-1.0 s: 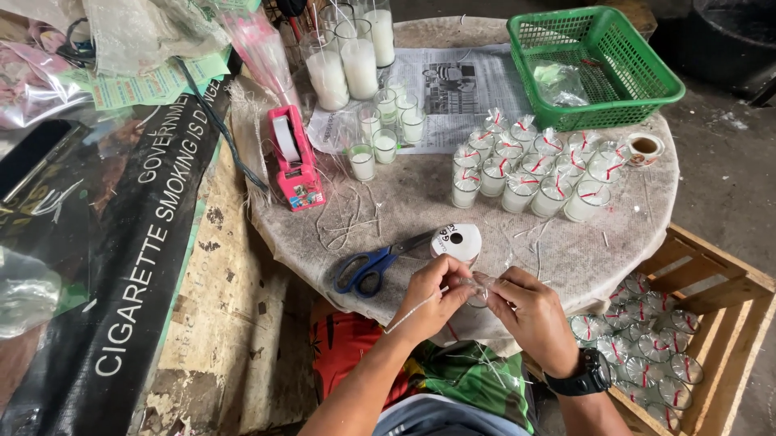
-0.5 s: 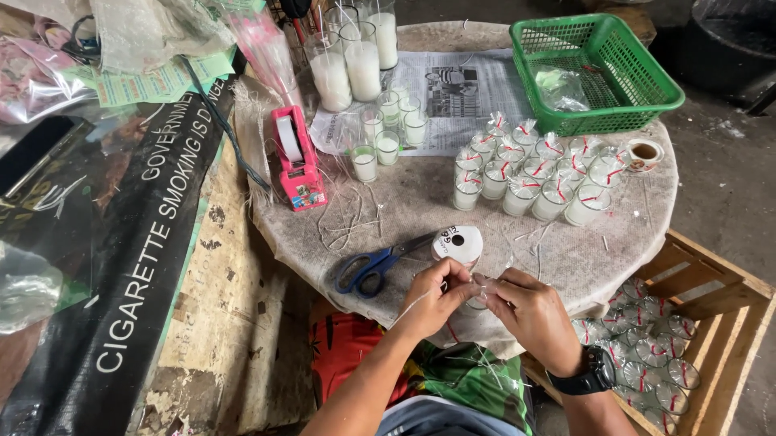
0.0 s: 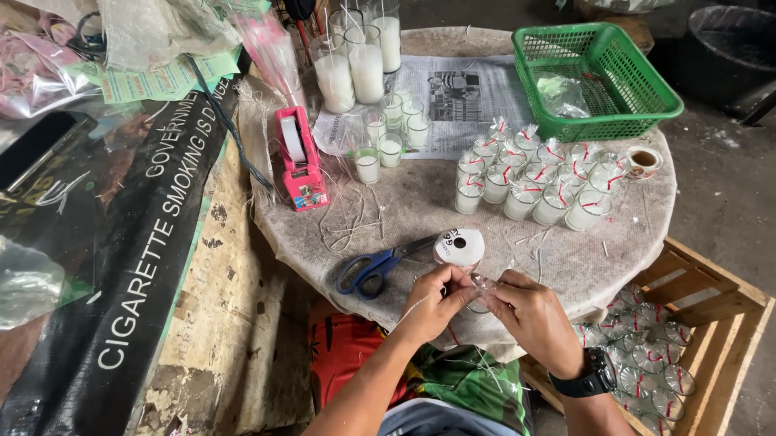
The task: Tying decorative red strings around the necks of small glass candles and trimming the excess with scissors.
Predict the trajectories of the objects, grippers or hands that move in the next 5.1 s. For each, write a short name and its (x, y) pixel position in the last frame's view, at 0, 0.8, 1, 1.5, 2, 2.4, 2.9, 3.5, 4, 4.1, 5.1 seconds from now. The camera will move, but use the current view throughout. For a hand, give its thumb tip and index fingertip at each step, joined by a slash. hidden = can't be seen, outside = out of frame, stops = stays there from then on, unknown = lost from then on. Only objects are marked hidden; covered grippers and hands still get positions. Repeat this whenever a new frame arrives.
small glass candle in clear wrap: (479, 300) (480, 301) (478, 302) (481, 304) (472, 351) (476, 329) (470, 333) (478, 308) (485, 279) (480, 295) (519, 264)
piece of white string: (413, 308) (423, 305) (421, 306) (408, 296) (442, 302) (471, 307) (496, 297) (527, 285) hidden hidden (522, 305)
left hand: (479, 292)/(469, 291) (478, 292)/(471, 289) (471, 291)/(473, 290) (440, 273)/(445, 269) (428, 287)/(432, 291) (462, 314)/(450, 312) (476, 294)/(463, 296) (466, 280)/(458, 287) (487, 342)/(483, 357) (487, 350)/(488, 361) (509, 319)/(500, 332)
right hand: (484, 300)/(494, 305) (484, 301)/(494, 307) (485, 302)/(489, 300) (507, 292)/(492, 283) (482, 347)/(468, 342) (494, 322)/(479, 316) (487, 321)/(474, 320) (511, 294)/(494, 293) (528, 282)/(518, 287) (529, 292)/(519, 304) (567, 279)/(560, 283)

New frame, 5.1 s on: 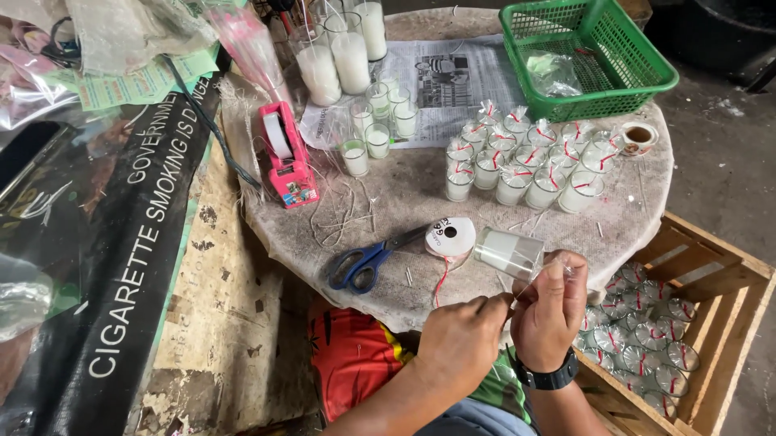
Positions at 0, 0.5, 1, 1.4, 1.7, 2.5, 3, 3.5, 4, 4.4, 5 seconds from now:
small glass candle in clear wrap: (509, 253) (501, 255) (494, 295) (488, 287) (488, 287) (489, 280) (487, 279) (482, 281) (508, 273) (486, 274) (484, 275)
piece of white string: (514, 294) (511, 295) hidden hidden hidden hidden hidden hidden hidden hidden (345, 223)
left hand: (502, 309)/(492, 323) (493, 327)/(503, 322) (467, 276)/(476, 295) (463, 282)/(458, 296) (452, 281)/(446, 291) (475, 288)/(478, 308) (467, 273)/(472, 290) (491, 311)/(485, 331) (432, 270)/(441, 292) (400, 261)/(402, 278) (340, 231)/(337, 213)
right hand: (559, 266)/(552, 270) (544, 268)/(539, 267) (508, 284)/(514, 282) (500, 281)/(509, 279) (499, 284)/(504, 278) (503, 280)/(497, 270) (499, 279)/(495, 272) (493, 274)/(489, 274) (527, 260)/(521, 260) (502, 265)/(495, 263) (500, 271)/(493, 267)

